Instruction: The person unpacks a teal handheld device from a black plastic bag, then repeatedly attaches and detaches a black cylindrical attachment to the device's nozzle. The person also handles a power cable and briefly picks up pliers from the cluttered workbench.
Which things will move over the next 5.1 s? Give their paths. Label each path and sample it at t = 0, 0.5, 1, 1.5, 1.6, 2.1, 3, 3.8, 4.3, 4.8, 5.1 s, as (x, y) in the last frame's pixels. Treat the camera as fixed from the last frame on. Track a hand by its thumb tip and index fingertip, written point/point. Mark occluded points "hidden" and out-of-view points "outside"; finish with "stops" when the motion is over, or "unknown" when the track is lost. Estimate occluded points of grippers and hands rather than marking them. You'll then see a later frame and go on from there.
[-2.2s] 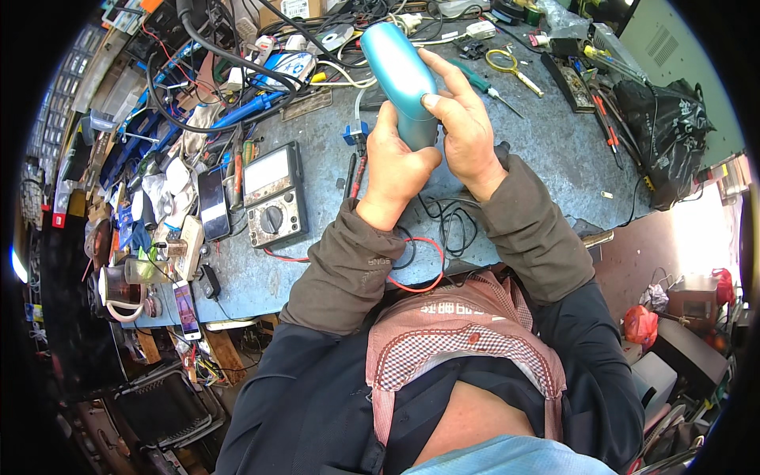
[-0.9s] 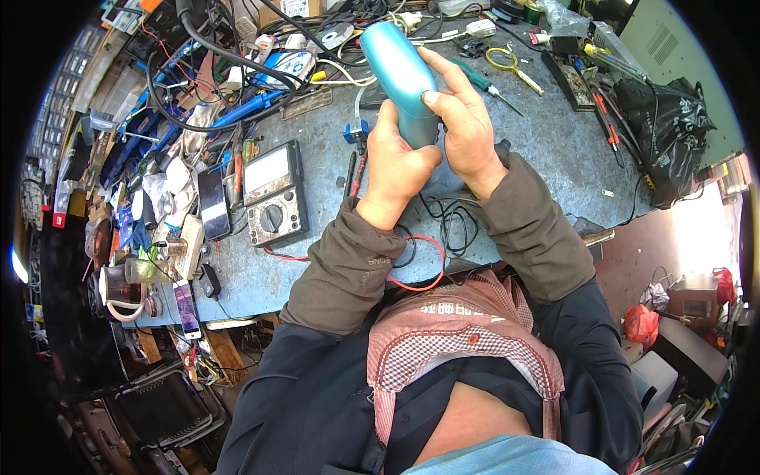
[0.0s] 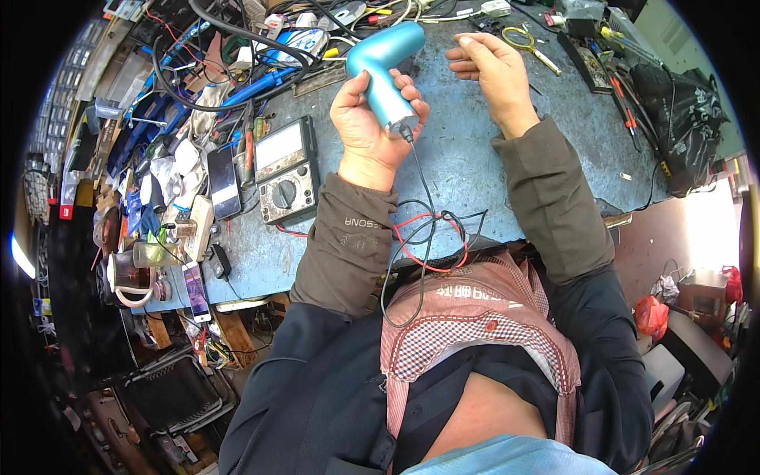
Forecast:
teal massage gun: (378, 67) (382, 68) (412, 59) (407, 78) (408, 80) (404, 97) (419, 81) (422, 80) (422, 79) (430, 82) (435, 83)
left hand: (358, 73)/(393, 71) (362, 73)/(396, 74) (388, 71)/(423, 85) (406, 101)/(425, 88) (404, 104)/(427, 88) (393, 118)/(430, 93) (415, 85)/(427, 96) (416, 79)/(428, 96) (417, 79)/(429, 96) (427, 89)/(436, 100) (431, 95)/(439, 104)
right hand: (465, 39)/(452, 38) (454, 47)/(443, 46) (453, 45)/(452, 27) (429, 76)/(455, 36) (428, 81)/(455, 38) (419, 105)/(447, 51) (540, 33)/(539, 37) (514, 35)/(516, 38) (512, 37)/(513, 39) (506, 38)/(507, 41) (498, 39)/(498, 42)

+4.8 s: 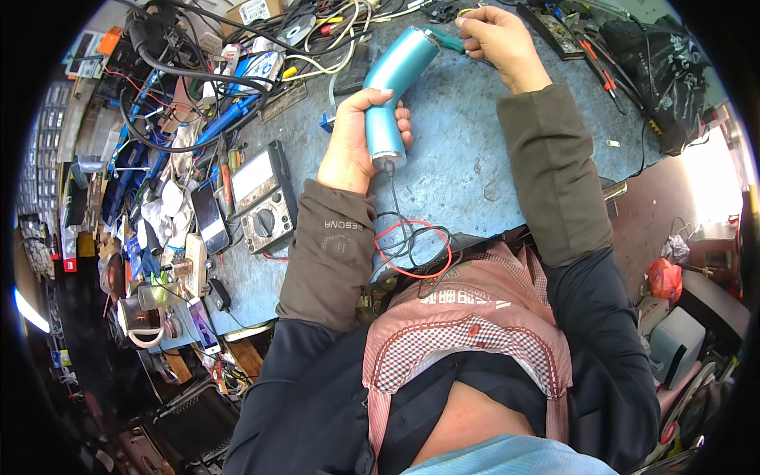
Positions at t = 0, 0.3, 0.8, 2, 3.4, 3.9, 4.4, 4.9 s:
teal massage gun: (388, 83) (393, 83) (400, 84) (399, 82) (426, 105) (435, 109) (437, 102) (399, 78)
black ball-head attachment: (505, 106) (505, 106) (505, 106) (505, 106) (544, 99) (535, 103) (532, 93) (464, 33)
black charging cable: (407, 234) (404, 231) (404, 233) (394, 220) (400, 240) (400, 241) (402, 241) (414, 239)
left hand: (386, 91)/(399, 100) (390, 97)/(402, 104) (394, 104)/(408, 105) (394, 95)/(406, 102) (409, 133)/(426, 124) (422, 136)/(432, 126) (430, 129)/(435, 119) (422, 107)/(403, 85)
right hand: (460, 21)/(462, 24) (451, 24)/(453, 27) (448, 25)/(450, 28) outside (541, 118)/(537, 71) (527, 116)/(523, 86) (544, 97)/(531, 76) (525, 110)/(518, 104)

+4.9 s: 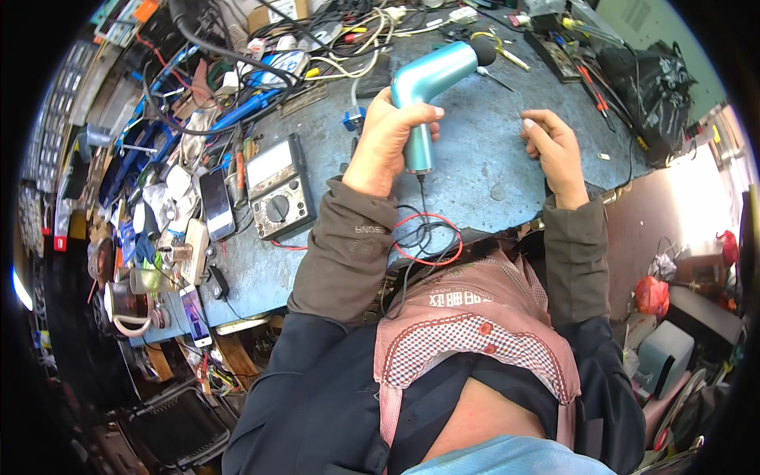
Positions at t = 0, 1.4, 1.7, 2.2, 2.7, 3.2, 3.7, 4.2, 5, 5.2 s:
teal massage gun: (422, 85) (411, 96) (412, 91) (412, 83) (416, 77) (410, 76) (415, 80) (407, 80) (408, 92) (429, 96)
black ball-head attachment: (482, 51) hidden hidden hidden hidden (377, 16) (385, 17) (422, 40) (459, 68) (471, 66)
black charging cable: (424, 233) (444, 235) (442, 229) (439, 226) (439, 228) (436, 220) (438, 220) (451, 225) (456, 235) (470, 242)
left hand: (441, 111)/(422, 93) (393, 76)/(387, 55) (382, 80)/(383, 52) (393, 90)/(384, 51) (441, 109)/(389, 51) (444, 110)/(401, 61) (444, 110)/(405, 61) (432, 108)/(386, 55) (393, 93)/(411, 99) (426, 97)/(430, 105)
right hand: (526, 123)/(520, 118) (519, 131)/(517, 123) (519, 133)/(516, 125) (517, 132)/(515, 125) (492, 116)/(493, 84) (390, 91)/(373, 63) (395, 93)/(379, 67) (430, 38)/(431, 35) (557, 239)/(559, 250) (591, 237)/(581, 238)

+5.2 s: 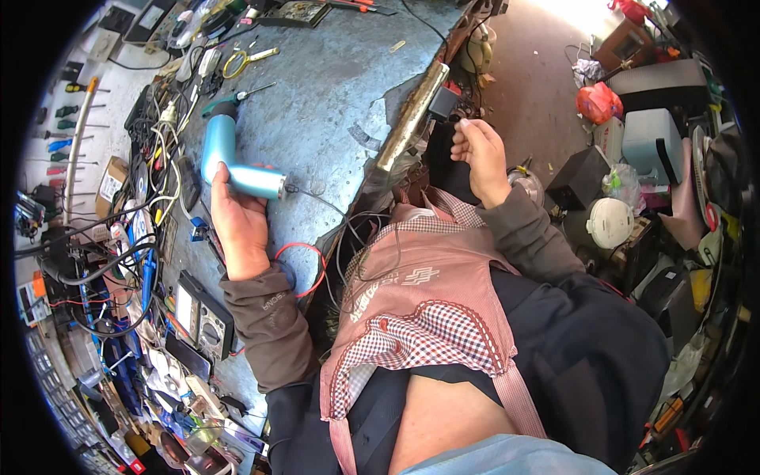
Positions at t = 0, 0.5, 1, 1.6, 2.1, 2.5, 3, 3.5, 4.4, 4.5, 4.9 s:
left hand: (218, 169)/(234, 162) (214, 173)/(233, 167) (229, 164)/(242, 156) (238, 152)/(249, 152) (237, 153)/(249, 153) (231, 158)/(245, 154) (217, 164)/(243, 167) (218, 170)/(239, 180) (220, 171)/(234, 177) stops
right hand: (464, 121)/(457, 131) (435, 99)/(430, 99) (464, 103)/(450, 114) (453, 152)/(458, 148) stops

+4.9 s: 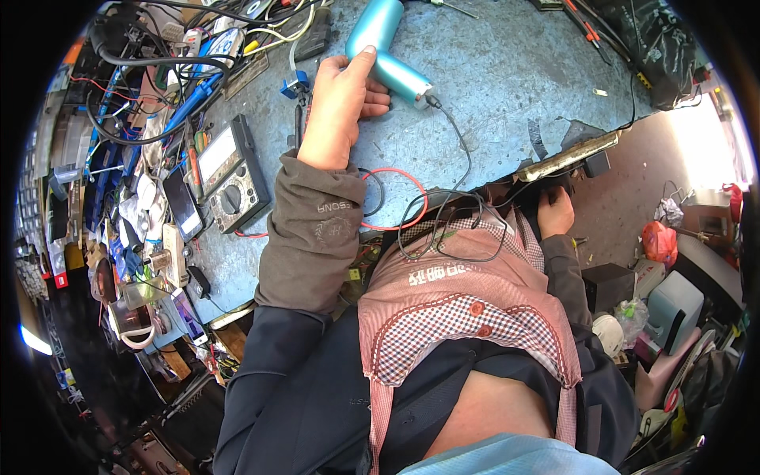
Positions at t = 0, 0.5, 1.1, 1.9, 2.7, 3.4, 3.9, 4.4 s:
left hand: (372, 47)/(365, 63) (372, 47)/(366, 63) (374, 49)/(359, 63) (373, 50)/(359, 64) (371, 49)/(360, 65) (339, 52)/(360, 65) (340, 53)/(362, 62) (372, 40)/(372, 68)

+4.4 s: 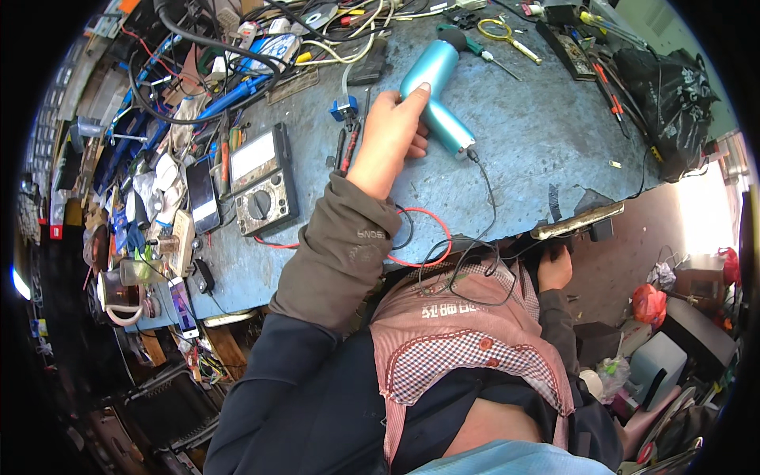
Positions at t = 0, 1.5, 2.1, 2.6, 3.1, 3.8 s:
black ball-head attachment: (452, 39) (347, 31) (356, 29) (361, 28) stops
black charging cable: (480, 253) (464, 264) stops
left hand: (426, 84)/(417, 109) (452, 124)/(462, 121) (456, 131)/(466, 126) stops

